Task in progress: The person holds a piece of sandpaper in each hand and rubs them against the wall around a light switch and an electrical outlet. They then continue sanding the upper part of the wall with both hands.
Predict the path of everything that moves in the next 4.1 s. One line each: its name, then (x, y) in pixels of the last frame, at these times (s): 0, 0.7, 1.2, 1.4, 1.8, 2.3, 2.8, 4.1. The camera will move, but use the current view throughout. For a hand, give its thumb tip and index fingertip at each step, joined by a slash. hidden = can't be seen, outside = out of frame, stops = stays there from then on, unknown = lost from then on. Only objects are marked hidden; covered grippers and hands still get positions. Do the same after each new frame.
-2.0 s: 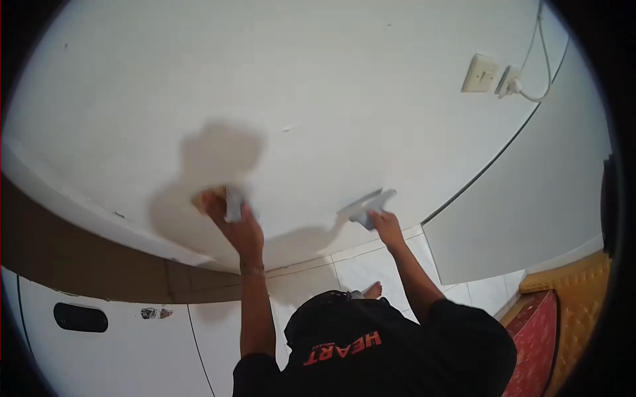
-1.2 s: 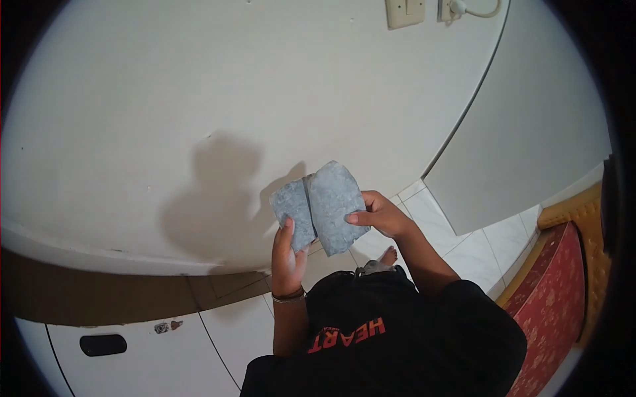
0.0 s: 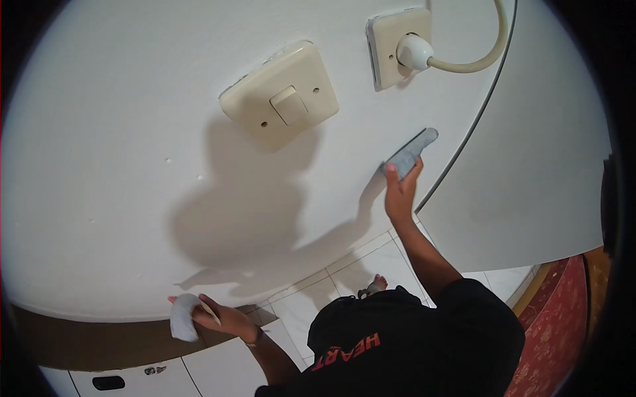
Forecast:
sandpaper piece with 500 print: (187, 316) (120, 311) (110, 294) (115, 290) (116, 292) (125, 296) (139, 296) (150, 295)
torn gray and tan sandpaper piece: (410, 154) (280, 230) (198, 286) (307, 215) (283, 218) (311, 211) (345, 191) (269, 225)
left hand: (199, 297)/(178, 297) (131, 298)/(115, 298) (142, 301)/(117, 291) (146, 297)/(122, 288) (150, 293)/(124, 291) (161, 292)/(135, 294) (170, 290)/(143, 294) (179, 290)/(153, 295)
right hand: (390, 166)/(409, 148) (266, 253)/(280, 223) (213, 295)/(196, 281) (286, 238)/(288, 219) (279, 243)/(268, 228) (306, 234)/(305, 213) (325, 225)/(331, 198) (271, 255)/(253, 234)

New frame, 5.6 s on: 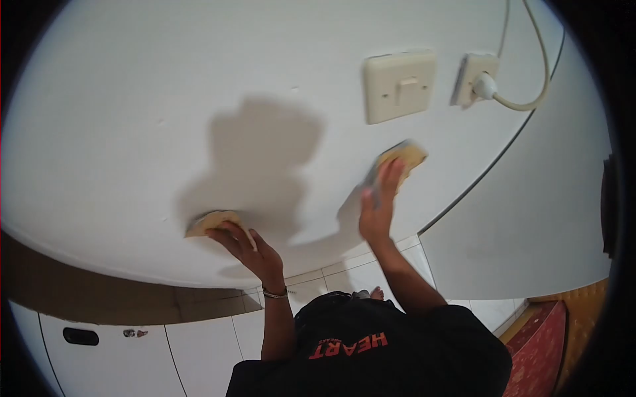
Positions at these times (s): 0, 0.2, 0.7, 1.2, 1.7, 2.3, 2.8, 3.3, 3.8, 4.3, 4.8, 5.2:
sandpaper piece with 500 print: (216, 224) (174, 254) (164, 261) (194, 250) (237, 219) (191, 227) (157, 246) (155, 249) (203, 217) (264, 182) (276, 165) (194, 207)
torn gray and tan sandpaper piece: (397, 165) (406, 184) (375, 191) (411, 171) (461, 160) (477, 144) (459, 139) (453, 142) (489, 138) (525, 118) (516, 125) (498, 136)
left hand: (250, 230)/(222, 220) (194, 255)/(177, 247) (181, 261)/(167, 257) (216, 250)/(193, 250) (269, 218)/(237, 218) (236, 216)/(200, 219) (181, 242)/(160, 245) (177, 243)/(157, 249) (241, 208)/(200, 220) (314, 173)/(253, 194) (320, 164)/(270, 168) (237, 198)/(192, 202)
right hand: (369, 189)/(388, 161) (386, 194)/(408, 177) (354, 200)/(377, 182) (386, 189)/(406, 168) (446, 166)/(453, 156) (447, 155)/(463, 148) (417, 155)/(435, 145) (431, 154)/(423, 145) (462, 144)/(483, 134) (510, 122)/(522, 113) (505, 127)/(500, 129) (486, 136)/(489, 133)

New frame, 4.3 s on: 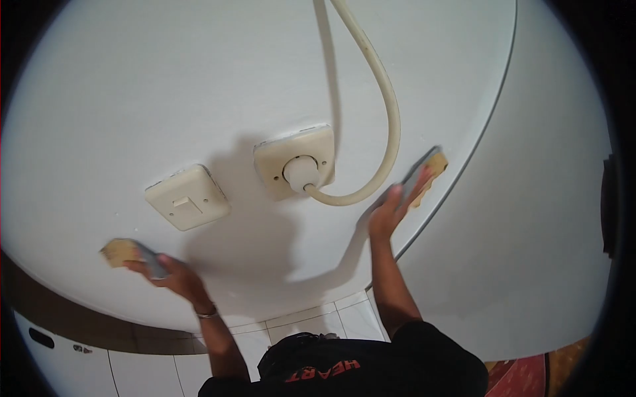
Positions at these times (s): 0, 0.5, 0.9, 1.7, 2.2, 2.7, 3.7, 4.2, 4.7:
sandpaper piece with 500 print: (131, 255) (136, 246) (106, 262) (113, 269) (97, 277) (126, 246) (133, 252) (114, 275) (113, 277)
torn gray and tan sandpaper piece: (425, 176) (435, 181) (405, 199) (252, 247) (293, 236) (352, 198) (339, 201) (263, 231) (208, 252)
left hand: (159, 254)/(131, 261) (167, 246)/(135, 247) (130, 261)/(108, 258) (133, 276)/(114, 266) (111, 276)/(105, 274) (147, 243)/(128, 250) (157, 258)/(133, 250) (132, 273)/(113, 274) (138, 280)/(111, 276)
right hand: (398, 186)/(423, 169) (414, 187)/(417, 188) (385, 202)/(398, 195) (237, 269)/(247, 248) (270, 254)/(289, 233) (322, 210)/(342, 191) (311, 214)/(339, 196) (237, 248)/(259, 226) (192, 276)/(193, 250)

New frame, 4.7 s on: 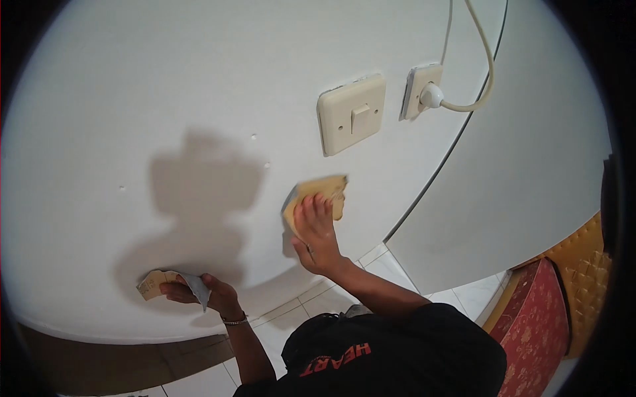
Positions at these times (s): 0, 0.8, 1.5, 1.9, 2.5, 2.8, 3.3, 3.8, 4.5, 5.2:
sandpaper piece with 500 print: (171, 285) (201, 162) (249, 222) (207, 243) (214, 247) (213, 247) (240, 202) (259, 200) (248, 195) (251, 175)
torn gray and tan sandpaper piece: (314, 200) (383, 164) (381, 164) (292, 195) (299, 200) (302, 198) (380, 160) (364, 167) (370, 146) (424, 111)
left hand: (208, 274)/(168, 284) (253, 169)/(225, 141) (270, 228)/(265, 208) (240, 241)/(222, 230) (246, 244)/(230, 235) (241, 243)/(219, 238) (277, 199)/(252, 180) (285, 204)/(272, 178) (287, 203)/(271, 172) (297, 186)/(276, 156)
right hand: (292, 238)/(296, 204) (367, 187)/(375, 160) (362, 186)/(373, 161) (277, 232)/(273, 199) (279, 237)/(279, 207) (285, 232)/(284, 203) (354, 182)/(376, 155) (342, 193)/(350, 165) (346, 178)/(356, 147) (394, 137)/(419, 95)

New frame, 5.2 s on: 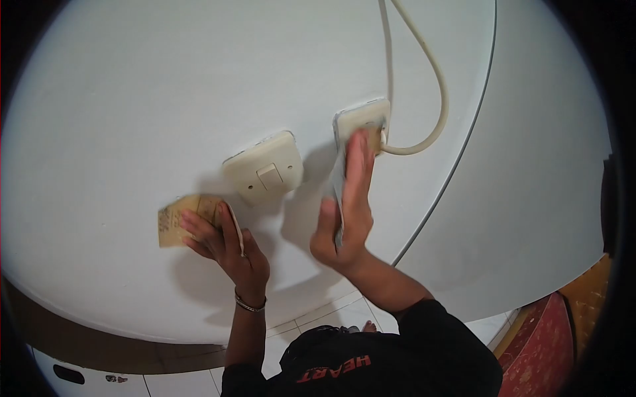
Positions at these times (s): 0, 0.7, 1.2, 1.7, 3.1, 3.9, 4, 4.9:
sandpaper piece with 500 print: (197, 219) (204, 197) (221, 223) (220, 230) (229, 229) (227, 227) (187, 239) (172, 254)
torn gray and tan sandpaper piece: (358, 159) (336, 159) (327, 180) (309, 198) (323, 198) (305, 216) (346, 187) (385, 178)
left hand: (241, 231)/(221, 202) (255, 219)/(223, 194) (258, 238)/(222, 223) (259, 247)/(218, 232) (269, 243)/(237, 223) (269, 239)/(239, 215) (232, 249)/(201, 229) (209, 252)/(173, 244)
right hand: (320, 192)/(347, 141) (299, 192)/(308, 152) (293, 211)/(308, 172) (289, 227)/(311, 185) (300, 225)/(302, 193) (288, 245)/(280, 213) (325, 215)/(329, 185) (359, 195)/(379, 164)

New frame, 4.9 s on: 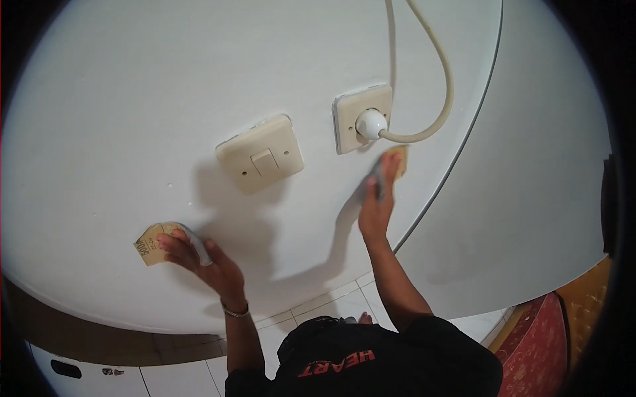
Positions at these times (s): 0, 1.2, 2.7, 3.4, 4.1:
sandpaper piece with 500 print: (169, 243) (178, 233) (198, 221) (276, 280) (331, 292)
torn gray and tan sandpaper piece: (392, 167) (358, 189) (377, 170) (404, 189) (376, 272)
left hand: (209, 241)/(170, 232) (224, 236)/(188, 220) (251, 222)/(217, 210) (287, 303)/(284, 280) (304, 286)/(317, 281)
right hand: (365, 183)/(386, 153) (345, 212)/(341, 185) (362, 191)/(371, 162) (377, 218)/(397, 186) (368, 281)/(349, 273)

